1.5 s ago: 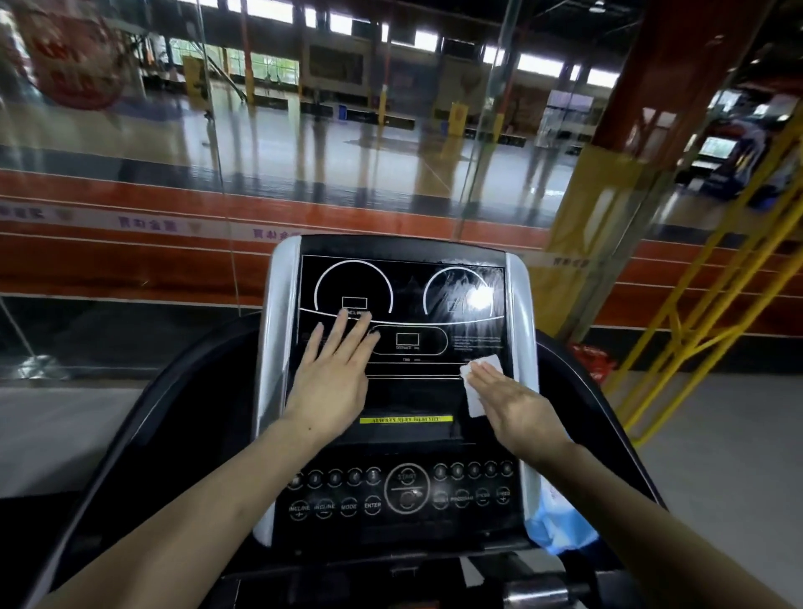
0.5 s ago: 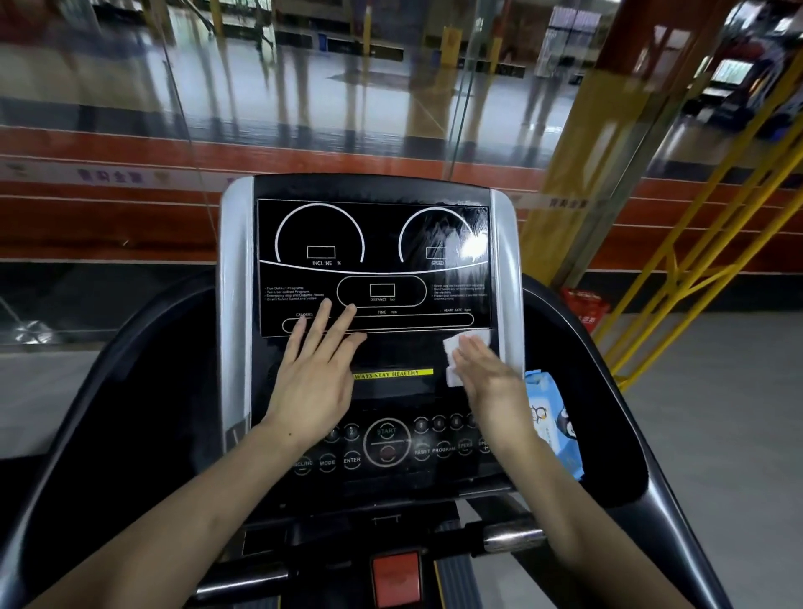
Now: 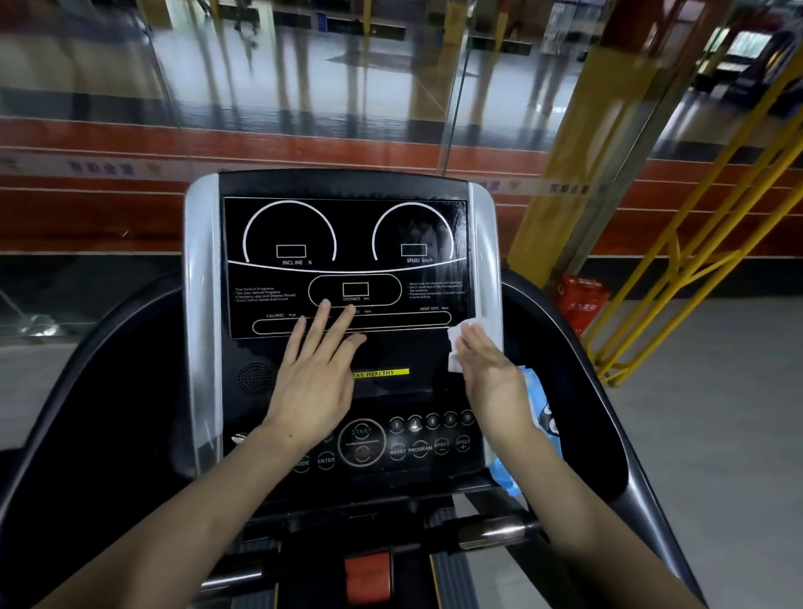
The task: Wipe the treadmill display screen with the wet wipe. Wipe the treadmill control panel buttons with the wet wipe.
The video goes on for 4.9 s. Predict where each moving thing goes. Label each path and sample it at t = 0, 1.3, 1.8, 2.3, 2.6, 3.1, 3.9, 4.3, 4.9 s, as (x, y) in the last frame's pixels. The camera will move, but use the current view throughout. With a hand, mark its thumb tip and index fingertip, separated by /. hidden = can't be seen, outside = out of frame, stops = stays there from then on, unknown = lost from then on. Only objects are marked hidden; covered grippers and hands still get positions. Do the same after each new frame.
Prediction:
white wet wipe: (465, 344) (335, 384) (253, 370) (226, 404) (222, 394) (293, 370) (462, 390) (482, 418) (466, 429)
left hand: (341, 366)/(358, 335) (220, 409)/(231, 375) (164, 429)/(177, 387) (146, 445)/(159, 401) (154, 449)/(165, 403) (213, 434)/(216, 392) (369, 416)/(377, 383) (418, 419)/(427, 405) (460, 435)/(452, 410)
right hand: (482, 367)/(465, 339) (338, 388)/(342, 396) (256, 374)/(264, 381) (225, 406)/(233, 410) (229, 398)/(237, 406) (328, 383)/(314, 380) (467, 398)/(464, 405) (483, 406)/(480, 411) (498, 417)/(461, 411)

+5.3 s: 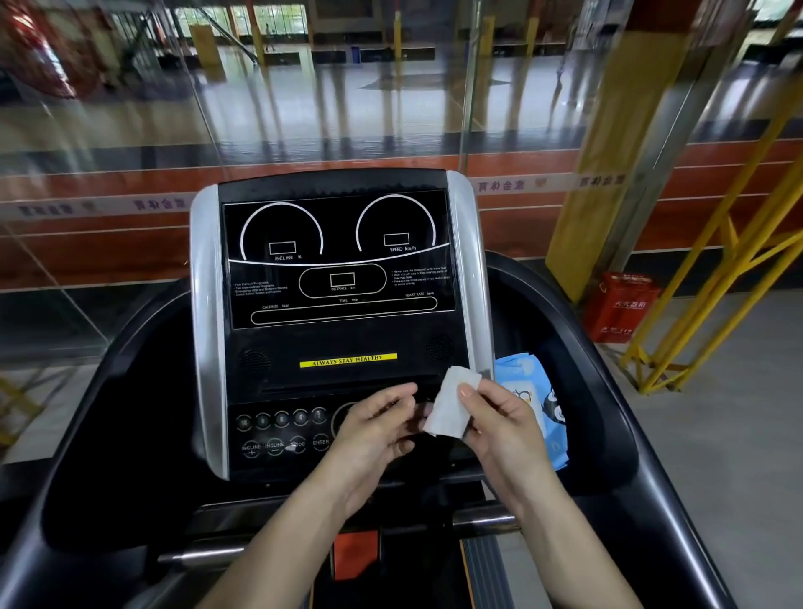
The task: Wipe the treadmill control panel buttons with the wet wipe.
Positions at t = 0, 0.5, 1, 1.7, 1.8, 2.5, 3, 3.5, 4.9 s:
white wet wipe: (453, 402) (459, 413) (444, 423) (431, 423) (431, 420) (433, 402) (435, 391) (439, 424) (433, 425)
left hand: (414, 399)/(419, 385) (461, 441)/(444, 394) (429, 411)/(434, 414) (405, 397)/(410, 405) (401, 396)/(409, 396) (429, 355)/(431, 333) (415, 341)/(417, 318) (430, 424)/(422, 386) (435, 417)/(438, 409)
right hand: (462, 389)/(448, 388) (449, 381)/(471, 416) (456, 400)/(452, 412) (468, 402)/(461, 415) (467, 406)/(457, 418) (439, 392)/(449, 411) (447, 391)/(467, 362) (446, 411)/(444, 386) (448, 446)/(437, 422)

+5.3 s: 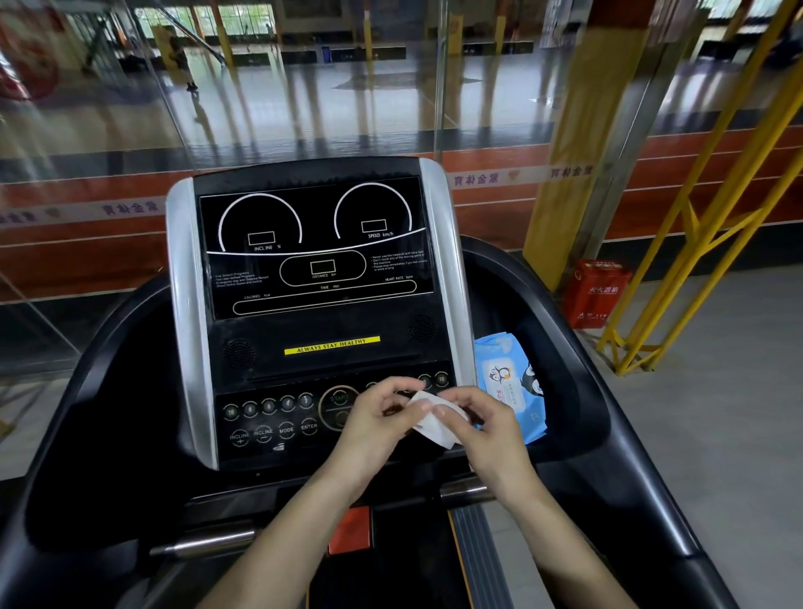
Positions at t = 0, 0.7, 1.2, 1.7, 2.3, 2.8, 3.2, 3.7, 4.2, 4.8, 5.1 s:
white wet wipe: (435, 418) (428, 421) (444, 398) (446, 376) (438, 383) (433, 395) (431, 378) (417, 386) (398, 389) (377, 398) (370, 426)
left hand: (427, 400)/(429, 386) (420, 401)/(424, 407) (431, 391)/(434, 387) (422, 376)/(423, 374) (372, 406)/(368, 361) (360, 405)/(350, 361) (358, 408)/(348, 362) (357, 408)/(347, 362) (352, 406)/(346, 362) (311, 414)/(306, 366) (314, 418)/(306, 368)
right hand: (438, 409)/(437, 396) (432, 423)/(429, 407) (463, 399)/(462, 393) (452, 422)/(438, 379) (420, 425)/(433, 382) (417, 438)/(426, 392) (412, 419)/(425, 376) (399, 428)/(408, 384) (381, 431)/(391, 388) (356, 436)/(370, 395) (352, 460)/(364, 417)

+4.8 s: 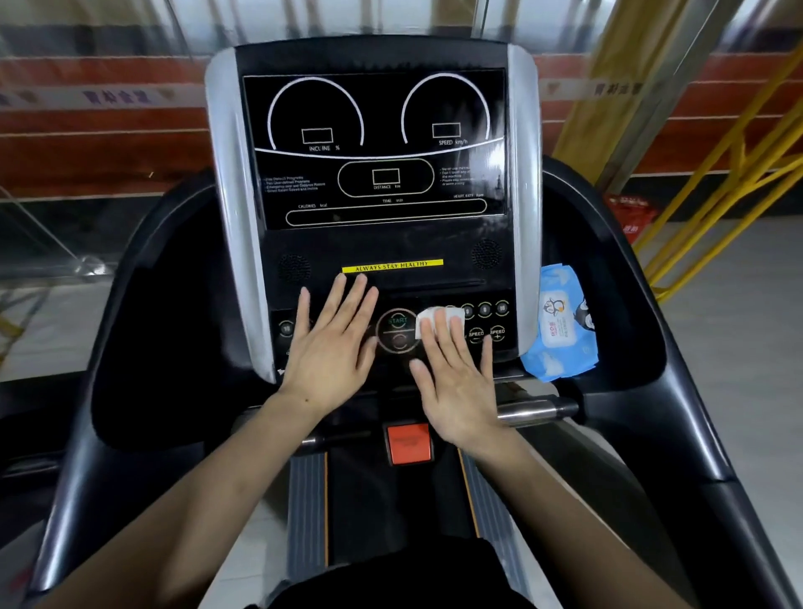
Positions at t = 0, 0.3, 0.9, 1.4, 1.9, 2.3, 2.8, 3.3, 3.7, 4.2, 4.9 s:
white wet wipe: (439, 323) (431, 350) (417, 323) (401, 334) (390, 342) (383, 359) (376, 362) (358, 356) (350, 315) (336, 326) (319, 335)
left hand: (371, 335)/(366, 287) (374, 340)/(367, 288) (359, 337)/(351, 287) (350, 338)/(347, 286) (309, 340)/(300, 291) (291, 352)/(278, 302) (280, 356)/(265, 307) (277, 356)/(258, 307) (275, 358)/(256, 307) (269, 365)/(245, 312) (262, 367)/(242, 313)
right hand: (420, 360)/(430, 319) (414, 382)/(423, 341) (396, 355)/(407, 314) (382, 366)/(394, 325) (375, 373)/(384, 331) (366, 397)/(378, 351) (354, 402)/(370, 356) (335, 398)/(352, 350) (321, 354)/(342, 307) (309, 367)/(329, 320) (298, 379)/(312, 331)

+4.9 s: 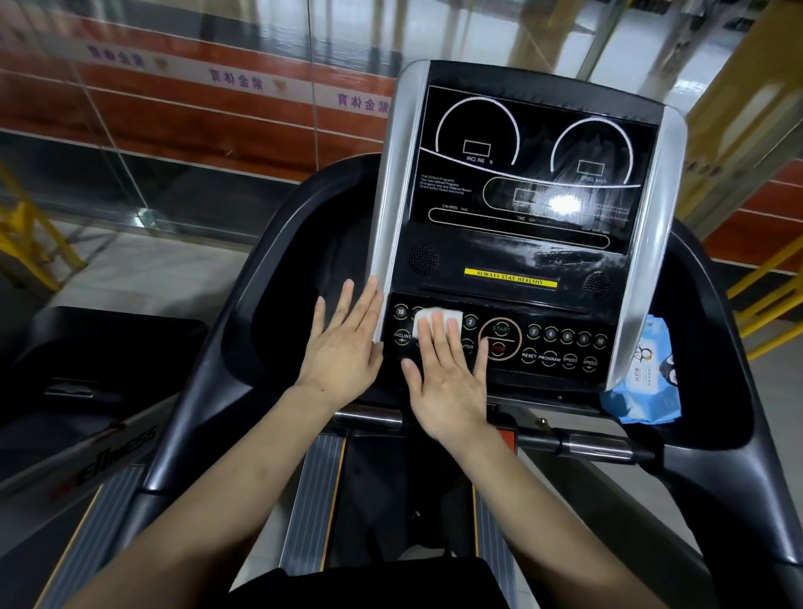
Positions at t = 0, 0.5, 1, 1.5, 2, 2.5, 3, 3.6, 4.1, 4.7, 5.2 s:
white wet wipe: (437, 324) (428, 308) (421, 308) (410, 335) (401, 340) (463, 309) (446, 310) (462, 313) (439, 313) (407, 298) (432, 313)
left hand: (378, 340)/(375, 287) (369, 341)/(372, 290) (367, 338)/(372, 289) (361, 341)/(367, 290) (358, 342)/(367, 290) (359, 339)/(368, 287) stops
right hand: (410, 359)/(429, 319) (403, 342)/(419, 302) (401, 342)/(413, 300) (398, 374)/(401, 331) (394, 383)/(395, 340) (444, 342)/(455, 304) (433, 342)/(442, 305) (445, 345)/(456, 307) (417, 352)/(427, 318) (383, 342)/(395, 302) (413, 354)/(428, 311)

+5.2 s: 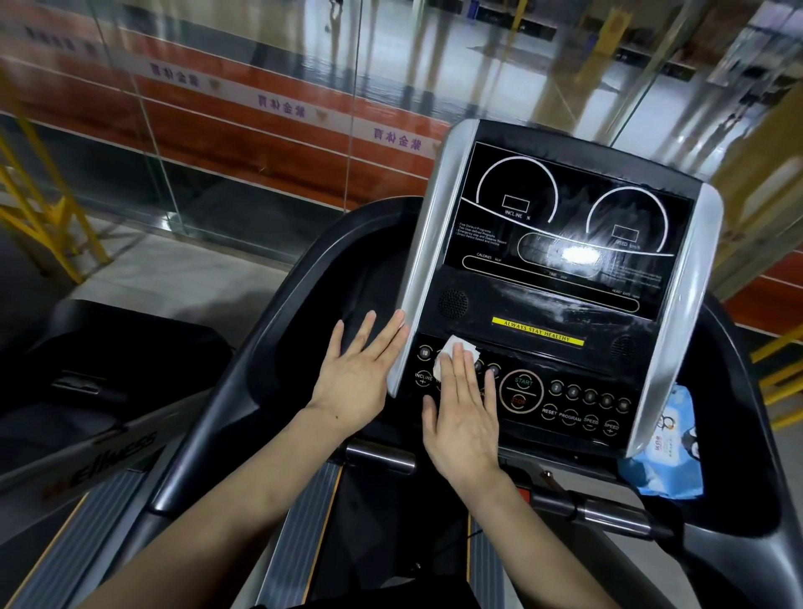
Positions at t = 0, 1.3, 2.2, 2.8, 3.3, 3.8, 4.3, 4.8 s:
white wet wipe: (455, 358) (510, 361) (639, 399) (581, 387) (452, 347) (443, 365) (598, 399) (634, 432)
left hand: (380, 370)/(403, 318) (434, 386)/(451, 334) (547, 414)/(573, 364) (474, 407)/(487, 356) (380, 389)/(399, 333) (391, 395)/(413, 338) (506, 427)/(531, 375) (560, 449)/(581, 401)
right hand: (432, 397)/(451, 355) (481, 398)/(500, 360) (607, 434)/(629, 398) (540, 418)/(561, 383) (418, 386)/(438, 346) (427, 416)/(436, 371) (573, 441)/(586, 398) (606, 469)/(622, 429)

